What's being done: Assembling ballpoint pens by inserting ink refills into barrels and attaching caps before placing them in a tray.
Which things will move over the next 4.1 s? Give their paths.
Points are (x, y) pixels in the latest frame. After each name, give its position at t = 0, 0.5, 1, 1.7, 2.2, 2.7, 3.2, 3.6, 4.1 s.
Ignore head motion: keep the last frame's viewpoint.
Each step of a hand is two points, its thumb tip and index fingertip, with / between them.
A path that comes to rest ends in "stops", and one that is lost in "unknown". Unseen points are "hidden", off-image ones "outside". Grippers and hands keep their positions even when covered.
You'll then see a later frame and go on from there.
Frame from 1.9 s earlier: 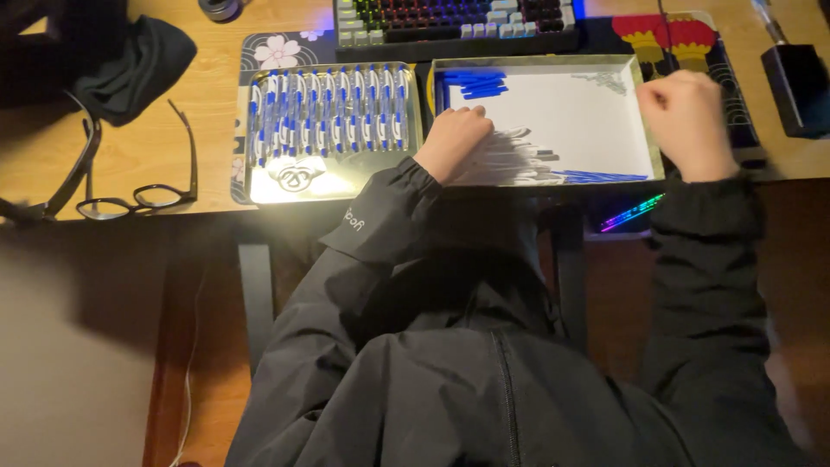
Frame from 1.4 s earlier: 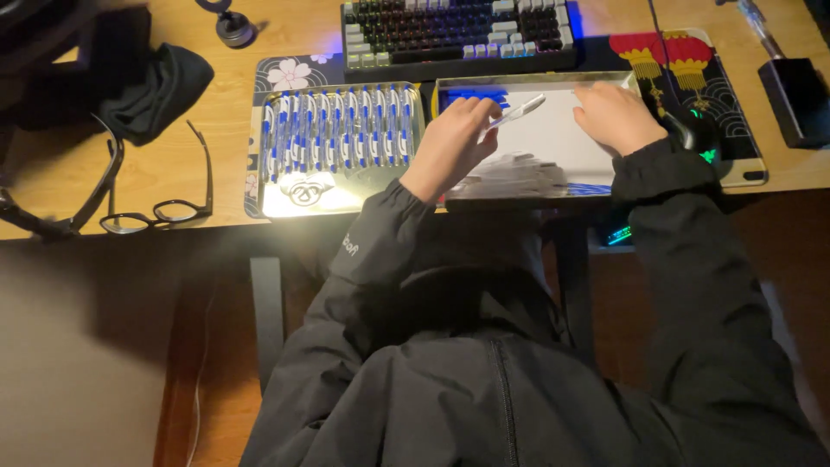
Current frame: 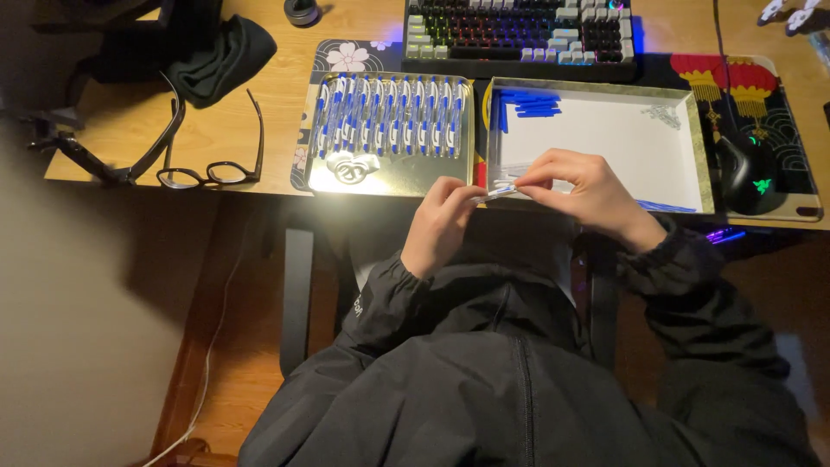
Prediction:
clear pen barrel with white clip: (495, 193) (496, 190) (491, 183) (482, 182) (488, 190) (493, 200) (494, 214) (493, 219) (507, 217)
thin blue ink refill: hidden hidden hidden (644, 204) (633, 183) (619, 172) (565, 199) (547, 206) (524, 214)
left hand: (475, 201)/(485, 191) (473, 200)/(480, 190) (475, 201)/(481, 185) (476, 197)/(473, 182) (483, 201)/(474, 195) (489, 214)/(494, 197) (497, 222)/(512, 199) (495, 226)/(515, 204) (499, 229)/(514, 195)
right hand: (520, 190)/(518, 187) (526, 185)/(520, 184) (576, 146)/(561, 143) (636, 201)/(639, 203) (646, 186)/(642, 192) (603, 176)/(589, 173) (575, 199)/(567, 212) (570, 204)/(561, 219) (519, 206)/(510, 190)

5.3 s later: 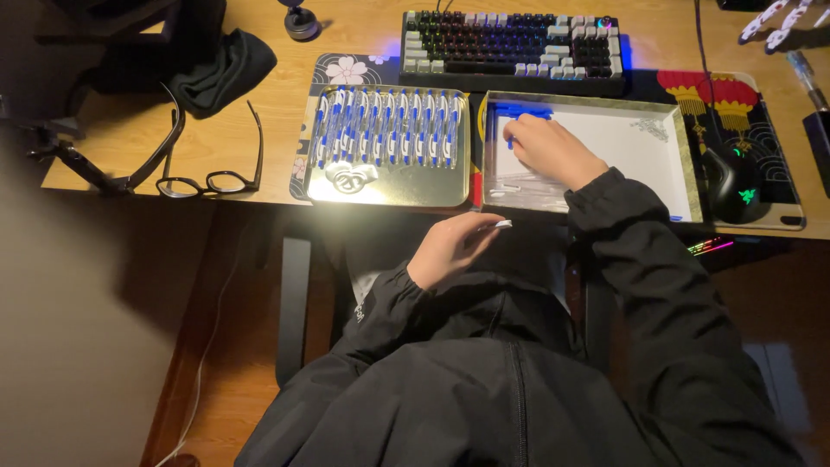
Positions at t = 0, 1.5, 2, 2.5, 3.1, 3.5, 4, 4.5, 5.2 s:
clear pen barrel with white clip: (498, 226) (499, 224) (490, 219) (499, 243) (499, 234) (496, 233) (495, 235) (506, 240) (520, 252)
blue pen cap: hidden (561, 139) (589, 159) (521, 236) (512, 232) (504, 231) (515, 237) (525, 243) (537, 256)
left hand: (497, 235)/(507, 220) (495, 234)/(508, 216) (493, 229)/(507, 209) (514, 249)/(517, 238) (507, 237)/(511, 229) (507, 239)/(510, 227) (506, 243)/(504, 229) (491, 243)/(503, 234) (503, 258)/(514, 247)
right hand: (516, 145)/(511, 139) (556, 155)/(546, 146) (570, 165)/(563, 156) (526, 219)/(530, 214) (513, 229)/(512, 223) (502, 231)/(504, 226) (500, 235)/(501, 230) (524, 242)/(521, 239) (534, 254)/(519, 243)

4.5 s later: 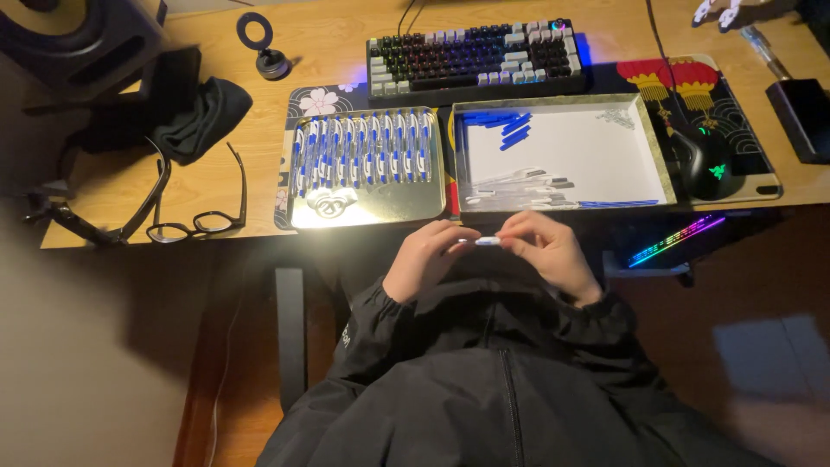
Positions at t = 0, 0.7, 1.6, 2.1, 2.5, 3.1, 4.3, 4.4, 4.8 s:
clear pen barrel with white clip: (482, 241) (498, 250) (473, 230) (458, 227) (467, 230) (476, 236) (317, 126) (309, 121) (305, 120)
blue pen cap: (501, 241) (515, 252) (498, 226) (489, 219) (498, 225) (506, 235) hidden hidden hidden
left hand: (469, 246)/(479, 235) (482, 258)/(490, 246) (464, 237)/(468, 227) (454, 234)/(462, 223) (463, 236)/(469, 229) (468, 241)/(476, 227) (322, 131)/(322, 126) (318, 136)/(321, 144) (326, 137)/(326, 148)
right hand: (500, 241)/(496, 238) (512, 251)/(498, 242) (540, 243)/(543, 201) (538, 245)/(543, 193) (541, 238)/(543, 200) (514, 251)/(516, 206) (492, 250)/(486, 223) stops

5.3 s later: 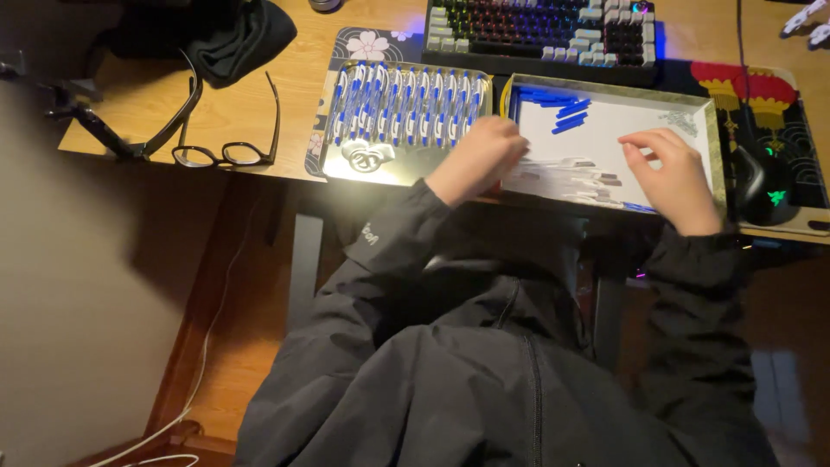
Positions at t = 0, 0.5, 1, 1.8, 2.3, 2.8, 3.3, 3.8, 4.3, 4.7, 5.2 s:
clear pen barrel with white clip: hidden hidden (575, 145) (541, 203) (531, 192) (533, 195) (534, 207) (537, 217) (539, 219) stops
left hand: (530, 153)/(518, 157) (533, 164)/(542, 159) (551, 158)/(558, 146) (515, 228)/(522, 216) (512, 222)/(516, 210) (514, 224)/(520, 207) (518, 224)/(522, 218) (524, 232)/(525, 222) (524, 236)/(525, 226) stops
right hand: (629, 149)/(620, 143) (646, 150)/(666, 131) (655, 145)/(673, 128) (657, 142)/(667, 126) (666, 146)/(664, 134) (678, 155)/(665, 148) (618, 166)/(607, 157) (567, 215)/(555, 206) (571, 219)/(562, 210) (577, 223)/(567, 219) (567, 221)/(559, 214)

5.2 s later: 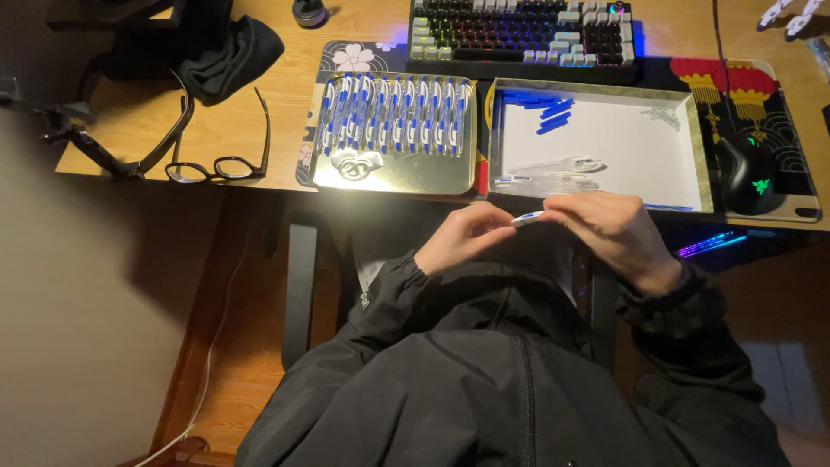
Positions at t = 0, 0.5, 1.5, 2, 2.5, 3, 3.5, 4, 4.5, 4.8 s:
clear pen barrel with white clip: (524, 219) (519, 199) (516, 194) (521, 213) (516, 214) (507, 212) (507, 223) (500, 222) hidden hidden
thin blue ink refill: hidden hidden (662, 206) (652, 180) (636, 202) (575, 231) (566, 212) (526, 214) hidden hidden
left hand: (511, 234)/(516, 224) (502, 213)/(521, 218) (500, 208)/(515, 215) (512, 231)/(518, 220) (516, 235)/(519, 219) (510, 229)/(528, 198) (515, 227)/(518, 221) (511, 225)/(518, 210) (511, 216)/(522, 220) (491, 206)/(513, 202)
right hand: (547, 214)/(540, 208) (635, 170)/(639, 165) (645, 204)/(649, 212) (644, 175)/(643, 186) (651, 189)/(636, 178) (613, 290)/(550, 211) (549, 214)/(540, 214) (549, 224)/(548, 205) (729, 140)/(746, 130) (728, 146)/(738, 134)

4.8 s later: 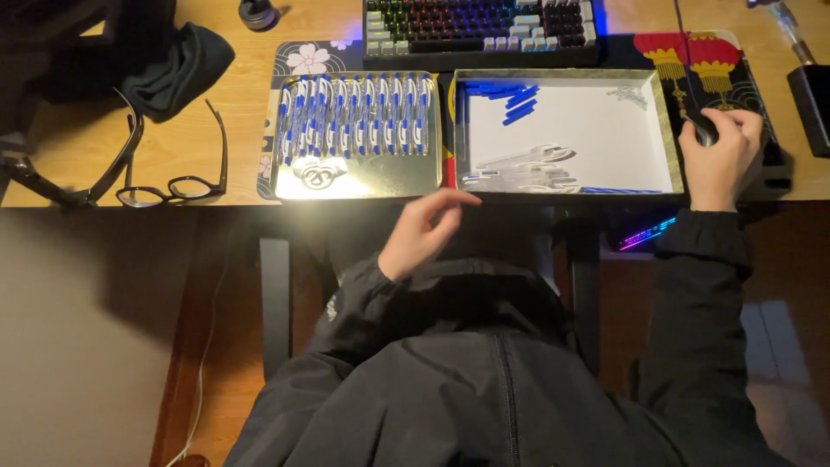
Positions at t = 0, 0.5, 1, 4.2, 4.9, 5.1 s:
left hand: (454, 210)/(477, 203) (381, 62)/(395, 54) (425, 20)/(440, 12) unknown
right hand: (693, 124)/(703, 112) (716, 51)/(711, 36) (479, 13)/outside (446, 20)/outside (508, 10)/outside (509, 10)/(521, 8)

